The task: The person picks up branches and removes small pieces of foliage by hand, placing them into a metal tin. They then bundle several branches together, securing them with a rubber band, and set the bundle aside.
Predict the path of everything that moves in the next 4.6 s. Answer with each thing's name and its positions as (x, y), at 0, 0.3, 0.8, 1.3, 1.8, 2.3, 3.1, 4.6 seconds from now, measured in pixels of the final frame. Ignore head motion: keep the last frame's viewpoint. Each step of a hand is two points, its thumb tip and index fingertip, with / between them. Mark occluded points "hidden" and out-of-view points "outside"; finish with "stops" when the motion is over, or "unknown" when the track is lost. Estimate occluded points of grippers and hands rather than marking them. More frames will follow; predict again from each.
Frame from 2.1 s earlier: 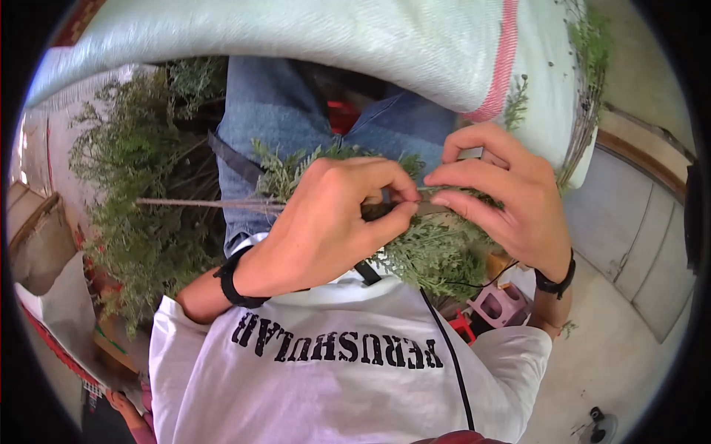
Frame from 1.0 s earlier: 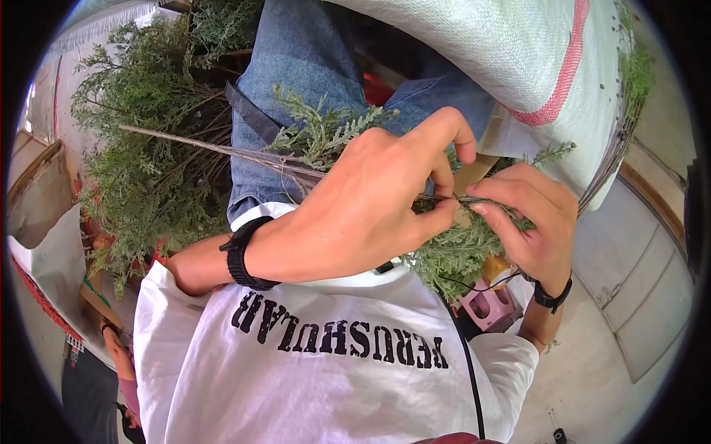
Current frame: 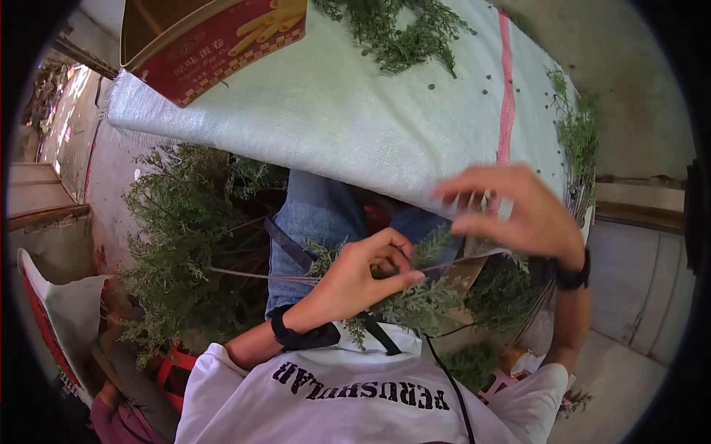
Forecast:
long cypress branch: (389, 277) (395, 265) (398, 258) (411, 240) (429, 237) (442, 239) (440, 237) (389, 211)
small cypress sprig: (439, 50) (434, 56) (548, 84) (626, 181) (534, 250) (503, 232) (497, 226) (447, 183)
left hand: (411, 277)/(403, 261) (399, 254)/(397, 255) (395, 244)/(405, 239) (411, 249)/(411, 240) (426, 236)/(429, 225) (442, 236)/(440, 227) (446, 234)/(445, 230) (375, 205)/(378, 197)
right hand: (463, 219)/(451, 197) (463, 71)/(473, 63) (539, 101)/(532, 87) (615, 175)/(603, 146) (501, 254)/(506, 234) (465, 243)/(472, 218) (467, 236)/(472, 213) (423, 215)/(427, 196)

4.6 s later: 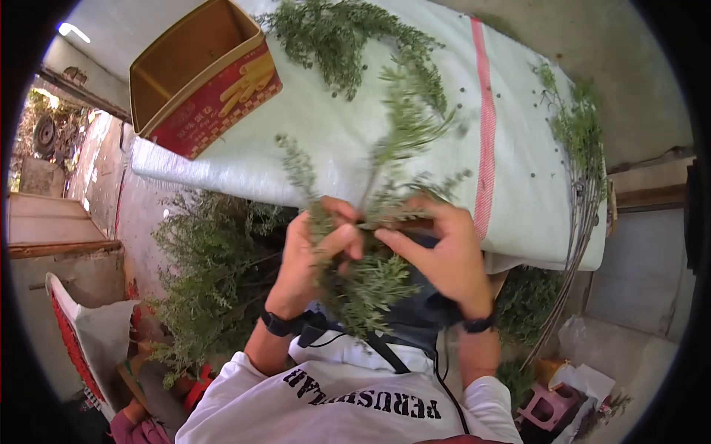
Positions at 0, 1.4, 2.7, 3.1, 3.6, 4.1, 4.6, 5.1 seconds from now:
long cypress branch: (364, 233) (381, 273) (372, 250) (372, 248) (373, 259) (379, 227) (399, 226) (407, 225)
small cypress sprig: (409, 200) (411, 276) (401, 246) (405, 237) (407, 253) (405, 213) hidden hidden
small cypress sprig: hidden (452, 105) (402, 85) (365, 103) (381, 87) (544, 201) (437, 224) (441, 225)
small cypress sprig: hidden (497, 43) (514, 95) stops
left hand: (350, 229)/(355, 222) (368, 278)/(376, 272) (364, 256)/(369, 251) (370, 244)/(375, 239) (369, 260)/(373, 257) (374, 232)/(380, 224) (395, 228)/(397, 216) (399, 231)/(400, 218)
right hand: (397, 234)/(399, 214) (506, 29)/(501, 25) (438, 107)/(441, 77) (415, 95)/(411, 71) (373, 109)/(367, 95) (505, 175)/(511, 159) (419, 222)/(423, 211) (425, 224)/(428, 212)

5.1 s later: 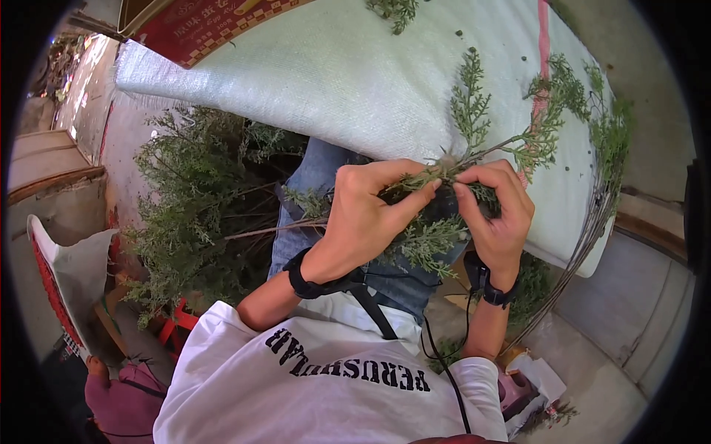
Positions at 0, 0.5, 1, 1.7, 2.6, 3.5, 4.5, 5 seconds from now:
long cypress branch: (439, 183) (440, 185) (433, 179) (421, 178) (427, 178) (445, 170) (436, 177) (439, 174)
small cypress sprig: hidden hidden hidden (460, 169) (462, 168) (475, 174) stops
small cypress sprig: (567, 87) (567, 87) (567, 87) (567, 87) (578, 45) outside (567, 88) (561, 104)
left hand: (427, 188)/(430, 173) (424, 183)/(430, 175) (427, 179)/(430, 167) (422, 172)/(424, 162) (425, 166)/(428, 154) (441, 170)/(447, 161) (445, 158)/(451, 151) (434, 172)/(439, 163)
right hand: (458, 187)/(467, 176) (452, 181)/(460, 171) (463, 183)/(472, 167) (554, 140)/(561, 106) unknown

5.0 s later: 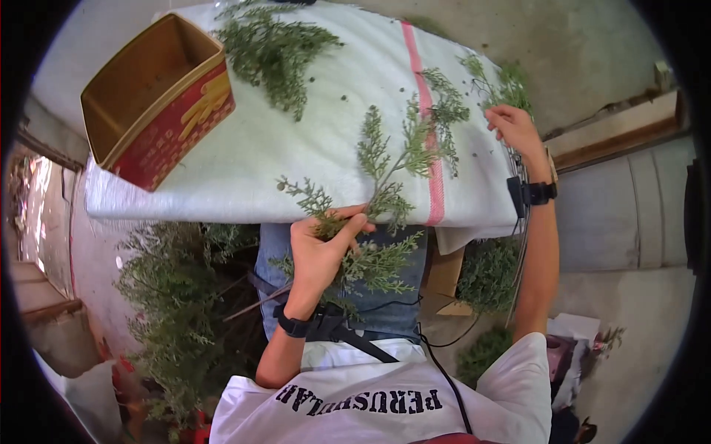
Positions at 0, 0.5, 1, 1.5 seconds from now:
long cypress branch: (364, 216) (353, 221) (339, 215) (356, 212)
small cypress sprig: (390, 206) (382, 209) (370, 196) hidden
small cypress sprig: (447, 109) (444, 114) (462, 163) (393, 205)
left hand: (360, 217)/(362, 208) (350, 220)/(351, 211) (339, 213)/(337, 205) (349, 207)/(351, 201)
right hand: (485, 112)/(485, 115) (448, 92)/(442, 89) (467, 135)/(454, 128) (372, 203)/(374, 193)

